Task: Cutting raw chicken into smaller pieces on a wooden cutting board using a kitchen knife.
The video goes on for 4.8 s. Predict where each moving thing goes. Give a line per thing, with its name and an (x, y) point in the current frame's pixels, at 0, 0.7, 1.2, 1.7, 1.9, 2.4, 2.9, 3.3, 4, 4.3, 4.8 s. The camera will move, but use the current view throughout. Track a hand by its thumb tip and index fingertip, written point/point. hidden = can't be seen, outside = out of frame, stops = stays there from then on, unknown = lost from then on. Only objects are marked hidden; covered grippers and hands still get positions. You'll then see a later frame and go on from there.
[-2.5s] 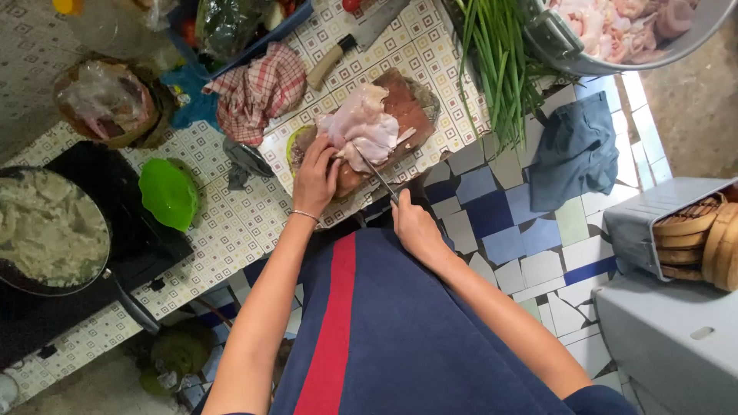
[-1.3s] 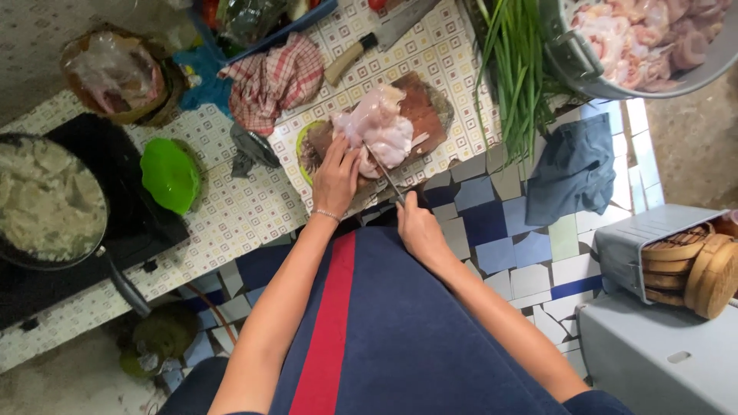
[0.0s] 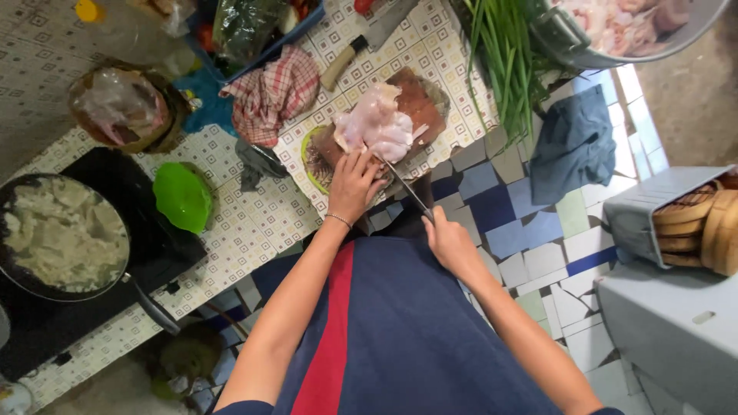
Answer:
dark-handled kitchen knife: (411, 193) (429, 195) (463, 181) (452, 160) (433, 157) (457, 172) (474, 177) (492, 171) (436, 148) (443, 150) (443, 147)
raw chicken wing piece: (375, 124) (384, 123) (382, 130) (380, 127) (380, 125) (389, 131) (386, 141) (419, 108) (387, 123) (389, 123) (379, 132)
left hand: (386, 180)/(377, 166) (367, 153)/(364, 144) (365, 124)/(358, 104) (358, 143)/(344, 126) (362, 150)/(347, 129) (378, 96)/(373, 99) (384, 125)/(383, 116) (412, 90)/(398, 81) (376, 124)/(354, 111) (376, 112)/(371, 104) (344, 113)/(321, 107)
right hand: (423, 222)/(434, 213) (440, 222)/(448, 219) (477, 208)/(479, 212) (471, 178)/(472, 173) (455, 175)/(463, 175) (478, 201)/(484, 205) (498, 208)/(495, 211) (524, 193)/(525, 203) (457, 176)/(462, 178) (465, 180)/(471, 182) (466, 172)/(474, 173)

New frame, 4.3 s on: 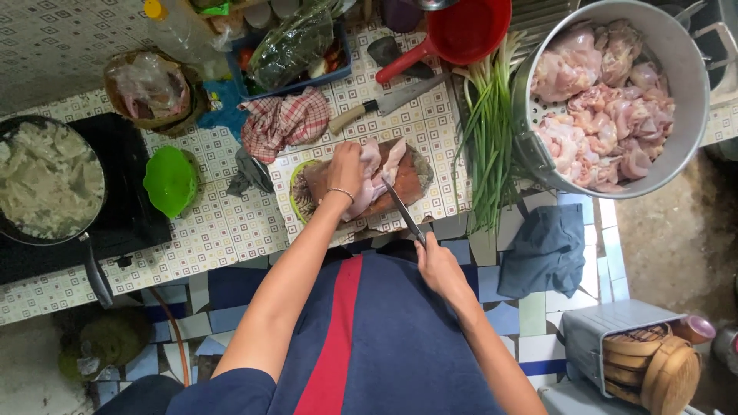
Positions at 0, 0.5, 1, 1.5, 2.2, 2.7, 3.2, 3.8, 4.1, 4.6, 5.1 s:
dark-handled kitchen knife: (406, 214) (407, 211) (405, 213) (425, 200) (439, 204) (371, 207) (370, 206) (372, 204) (374, 205) (379, 208) (378, 211)
raw chicken wing piece: (371, 176) (356, 182) (356, 176) (363, 183) stops
left hand: (363, 163)/(360, 156) (331, 156)/(313, 145) (347, 197)/(348, 188) (375, 223)/(366, 199) (373, 210)/(359, 196) (366, 212)/(358, 204) stops
right hand: (416, 247)/(423, 250) (420, 240)/(428, 243) (421, 242)/(430, 242) (440, 222)/(451, 221) (454, 221)/(462, 219) (391, 229)/(392, 226) (388, 231)/(392, 229) (392, 233)/(395, 230) (393, 235)/(398, 231) (400, 235)/(401, 230) (398, 238)/(403, 235)

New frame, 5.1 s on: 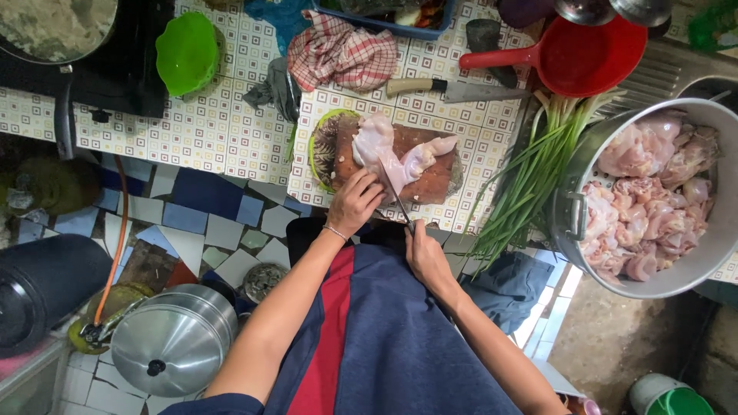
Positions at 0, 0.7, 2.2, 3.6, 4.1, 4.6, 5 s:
dark-handled kitchen knife: (397, 197) (391, 184) (391, 183) (395, 193) (408, 220) (416, 227) (432, 230)
left hand: (386, 191)/(383, 186) (385, 191)/(383, 184) (385, 192)/(384, 183) (384, 193)/(384, 184) (380, 203)/(384, 184) (373, 194)/(380, 187) (342, 189)/(352, 183)
right hand: (405, 234)/(410, 232) (395, 219)/(402, 219) (395, 217)/(401, 214) (398, 220)/(407, 210) (415, 251)/(425, 251) (428, 263)/(436, 256) (435, 268)/(442, 270)

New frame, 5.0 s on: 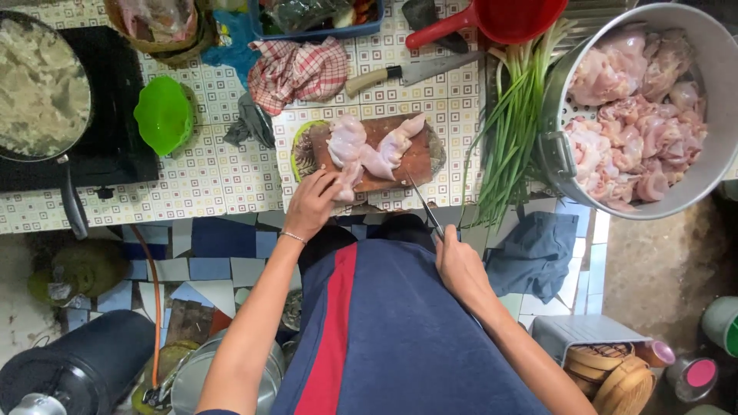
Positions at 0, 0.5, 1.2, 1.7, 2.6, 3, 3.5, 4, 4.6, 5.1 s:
dark-handled kitchen knife: (426, 207) (409, 200) (381, 185) (376, 180) (378, 183) stops
left hand: (333, 193)/(340, 185) (361, 175)/(355, 155) (357, 170)/(349, 154) (356, 165)/(351, 150) (353, 167)/(352, 149) (354, 169)/(352, 150) (354, 171)/(352, 152) (350, 171)/(352, 153) (344, 173)/(351, 155) (337, 169)/(349, 153)
right hand: (437, 242)/(446, 243) (420, 229)/(428, 229) (393, 210)/(402, 207) (381, 208)/(393, 201) (389, 213)/(402, 204) (387, 214)/(398, 207) (385, 214)/(398, 203) (383, 214)/(393, 202) (385, 222)/(398, 207) (381, 214)/(391, 204)

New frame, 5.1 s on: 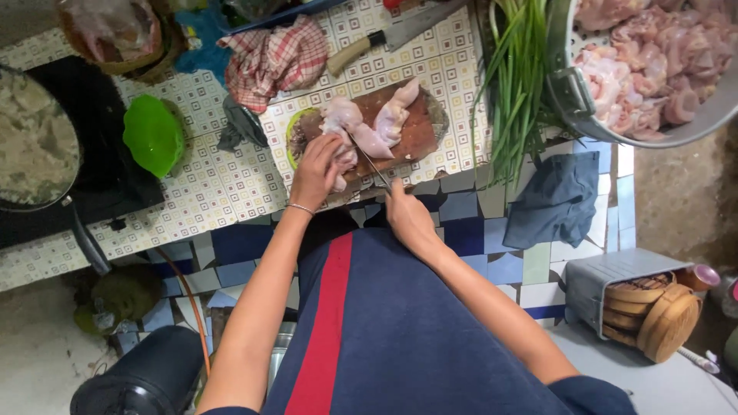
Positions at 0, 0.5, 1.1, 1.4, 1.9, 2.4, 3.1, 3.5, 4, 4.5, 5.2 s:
dark-handled kitchen knife: (377, 171) (395, 190) (388, 181) (374, 178) (368, 176) (363, 175) (362, 179) (376, 198) (438, 210) (538, 211) (487, 171)
raw chicken wing piece: (367, 133) (367, 132) (364, 129) (363, 130) (362, 133) (362, 131) (359, 130) (353, 133) (429, 107) hidden (578, 127)
left hand: (334, 160)/(342, 142) (356, 160)/(330, 146) (337, 175)/(336, 148) (334, 169)/(338, 143) (329, 164)/(337, 144) (328, 152)/(334, 144) (302, 158)/(318, 146) (307, 151)/(320, 135) (416, 123)/(454, 101) unknown
right hand: (389, 198)/(398, 185) (409, 224)/(421, 211) (402, 215)/(414, 204) (384, 206)/(396, 193) (380, 211)/(392, 205) (367, 204)/(382, 196) (366, 210)/(381, 202) (379, 233)/(394, 226) (440, 247)/(439, 251) (533, 242)/(540, 257) (498, 204)/(490, 207)

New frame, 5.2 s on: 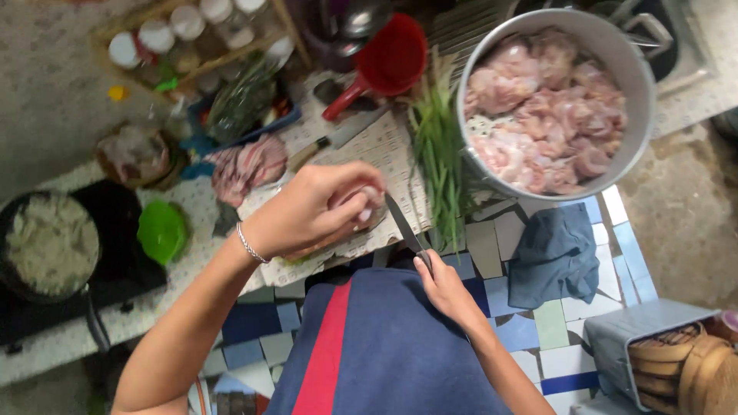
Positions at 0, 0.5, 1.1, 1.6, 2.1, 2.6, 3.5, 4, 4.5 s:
dark-handled kitchen knife: (407, 233) (349, 236) (350, 221) (351, 224) (317, 217) (311, 213) (313, 226) (317, 225) (366, 233)
raw chicken wing piece: (366, 202) (304, 227) (323, 221) (324, 217) (311, 215) (306, 214) (302, 214) (302, 213) (317, 211)
left hand: (365, 197)/(389, 188) (275, 240)/(271, 250) (295, 222)/(293, 216) (323, 229)/(320, 222) (313, 228)/(310, 221) (308, 225)/(307, 222) (302, 223)/(302, 218) (301, 224)/(298, 218) (284, 223)/(289, 213)
right hand: (417, 260)/(418, 264) (362, 259)/(374, 258) (363, 246)/(376, 240) (361, 246)/(375, 247) (326, 244)/(337, 244) (321, 240)/(327, 237) (320, 256)/(328, 252) (320, 253)/(332, 252) (365, 259)/(373, 264)

